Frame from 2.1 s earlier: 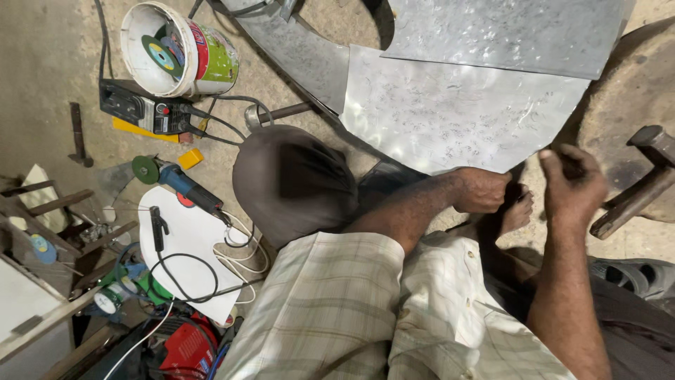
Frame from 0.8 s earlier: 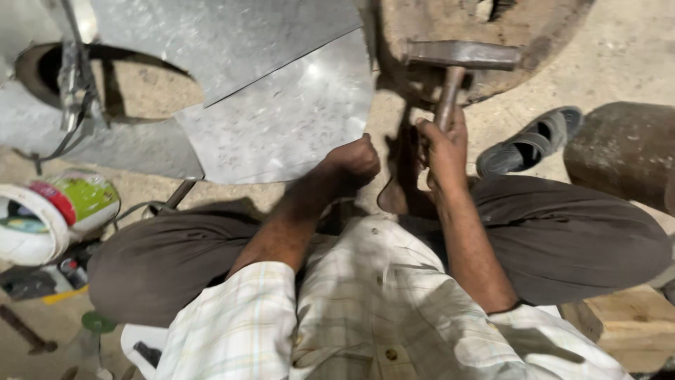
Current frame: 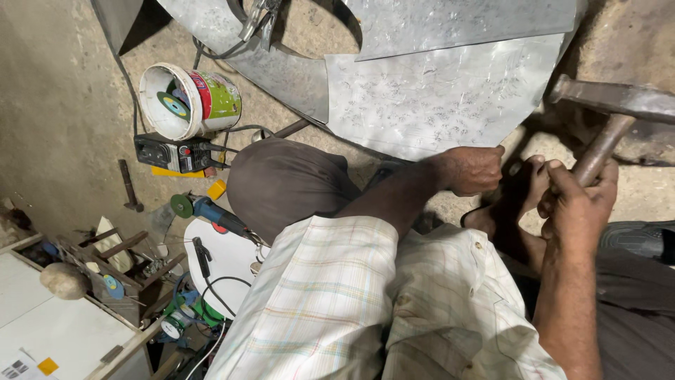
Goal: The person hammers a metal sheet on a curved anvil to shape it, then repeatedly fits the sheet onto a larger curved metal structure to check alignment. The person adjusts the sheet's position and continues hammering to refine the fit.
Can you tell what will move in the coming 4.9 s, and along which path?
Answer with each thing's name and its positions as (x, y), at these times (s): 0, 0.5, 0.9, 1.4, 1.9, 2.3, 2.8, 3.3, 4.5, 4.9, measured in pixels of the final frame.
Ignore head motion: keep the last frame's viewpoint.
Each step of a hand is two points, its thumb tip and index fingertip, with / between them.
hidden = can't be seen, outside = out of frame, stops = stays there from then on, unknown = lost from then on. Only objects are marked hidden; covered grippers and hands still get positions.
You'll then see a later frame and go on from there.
steel hammer with wooden handle: (612, 129) (625, 129) (622, 125) (611, 124) (614, 127) (639, 129) outside outside stops
small dimpled metal sheet: (438, 97) (438, 98) (436, 97) (422, 98) (423, 99) (424, 99) (430, 102) (435, 101) (424, 101) (423, 105)
left hand: (477, 184)/(464, 172) (480, 186)/(466, 169) (483, 186)/(472, 171) (477, 184)/(462, 175) (474, 184)/(462, 176) (476, 183)/(467, 175) (480, 182)/(474, 175) (488, 192)/(488, 182) (476, 185)/(473, 173) (478, 188)/(480, 177)
right hand: (550, 166)/(587, 153) (556, 161)/(597, 147) (557, 162)/(591, 149) (552, 160)/(577, 150) (548, 160)/(579, 150) (580, 155)/(599, 153) (647, 159)/outside (530, 135)/(565, 114) (487, 138)/(521, 114) (497, 146)/(513, 158)

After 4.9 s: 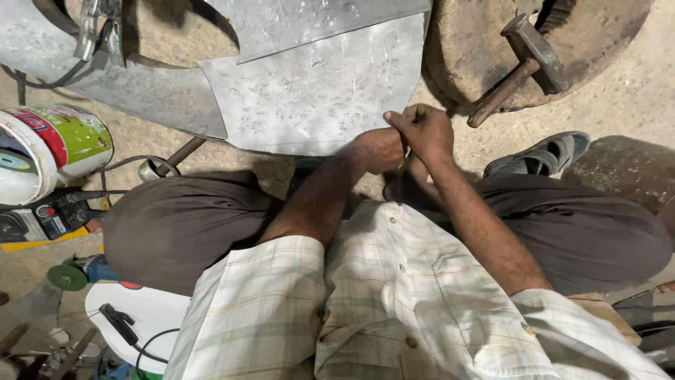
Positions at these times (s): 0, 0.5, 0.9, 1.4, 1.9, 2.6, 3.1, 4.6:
small dimpled metal sheet: (314, 93) (330, 85) (330, 81) (326, 87) (323, 86) (325, 92) (316, 90) (328, 91)
left hand: (385, 160)/(384, 149) (393, 157)/(395, 151) (404, 157)/(404, 151) (390, 155)/(387, 149) (382, 159)/(382, 150) (409, 156)/(411, 153) (363, 184)/(354, 175) (364, 183)/(350, 168)
right hand: (390, 118)/(406, 126) (383, 92)/(389, 72) (257, 128)/(226, 112) (354, 83)/(354, 63) (433, 32)/(429, 45) (420, 35)/(418, 54) stops

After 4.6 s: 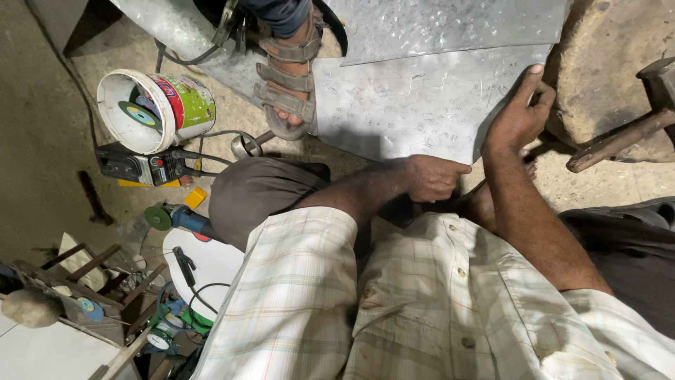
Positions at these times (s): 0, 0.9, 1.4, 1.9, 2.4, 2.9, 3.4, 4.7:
left hand: (434, 200)/(424, 182) (437, 194)/(422, 185) (434, 190)/(426, 183) (436, 195)/(422, 186) (432, 195)/(424, 187) (430, 196)/(423, 187) (433, 198)/(425, 191) (311, 169)/(309, 155)

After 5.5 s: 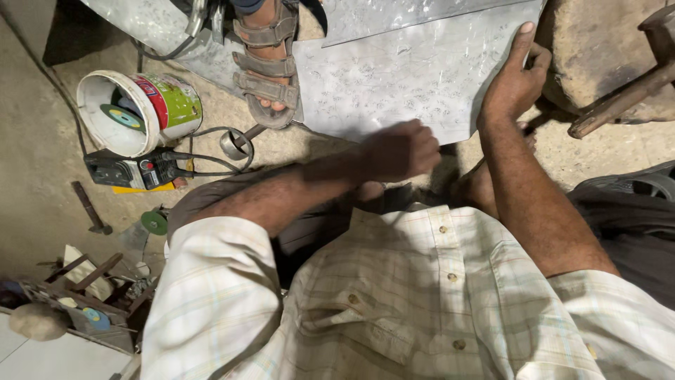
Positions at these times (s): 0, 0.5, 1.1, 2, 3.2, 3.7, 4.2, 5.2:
small dimpled metal sheet: (406, 79) (420, 77) (421, 78) (417, 76) (415, 81) (410, 80) (409, 76) (418, 73)
left hand: (426, 167)/(416, 159) (465, 190)/(458, 191) (459, 183)/(455, 182) (367, 117)/(337, 114) (360, 130)/(336, 124) (404, 170)/(382, 165) (475, 131)/(469, 81) (421, 128)/(412, 116)
right hand: (531, 29)/(517, 50) (532, 31)/(522, 39) (534, 20)/(520, 37) (526, 20)/(517, 44) (528, 26)/(518, 46) (527, 27)/(513, 47) (531, 29)/(517, 43) (537, 15)/(522, 30)

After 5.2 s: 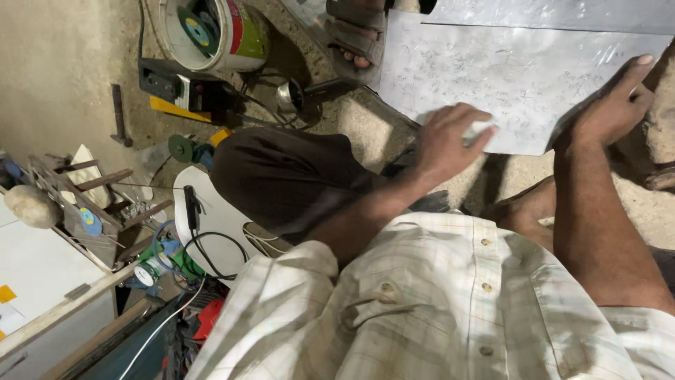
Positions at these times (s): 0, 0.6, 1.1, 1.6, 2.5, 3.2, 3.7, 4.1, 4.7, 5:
small dimpled metal sheet: (506, 82) (503, 80) (497, 85) (494, 88) (495, 84) (492, 86) (490, 84) (496, 85) stops
left hand: (494, 134)/(488, 121) (531, 164)/(561, 115) (540, 134)/(577, 101) (544, 143)/(573, 105) (542, 141)/(577, 104) (557, 176)/(587, 123) (540, 143)/(589, 116) stops
right hand: (650, 61)/(621, 75) (651, 63)/(621, 73) (642, 73)/(617, 83) (635, 79)/(613, 89) (644, 78)/(619, 85) (602, 101)/(628, 84) (594, 103)/(621, 85) (602, 102)/(633, 80) (608, 102)/(626, 106) (605, 98)/(627, 107)

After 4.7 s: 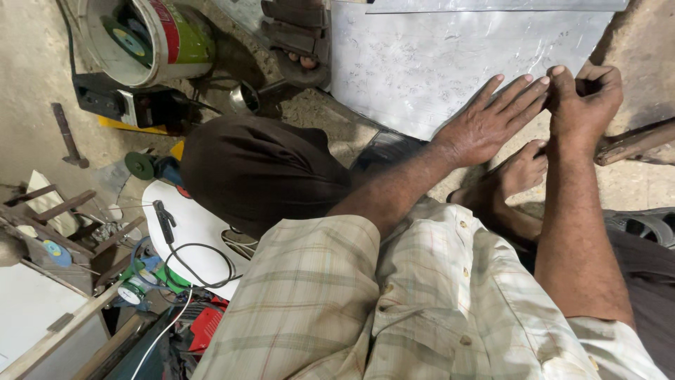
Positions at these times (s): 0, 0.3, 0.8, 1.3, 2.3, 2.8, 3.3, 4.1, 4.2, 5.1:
steel hammer with wooden handle: (643, 140) (643, 140) (643, 140) (643, 140) (643, 140) (643, 140) (643, 140) (643, 140) (643, 140) (673, 116)
left hand: (505, 124)/(541, 96) (503, 123)/(543, 96) (501, 122)/(541, 95) (503, 123)/(541, 95) (509, 121)/(544, 90) (511, 130)/(551, 83) (466, 121)/(459, 118) (379, 96)/(371, 121) (413, 115)/(390, 130) (470, 111)/(483, 85)
right hand: (560, 75)/(577, 78) (557, 71)/(578, 80) (555, 70)/(576, 76) (554, 70)/(578, 76) (558, 65)/(577, 73) (564, 56)/(581, 67) (576, 48)/(563, 77) (587, 43)/(567, 63) (645, 58)/(632, 73) (633, 117)/(640, 117)

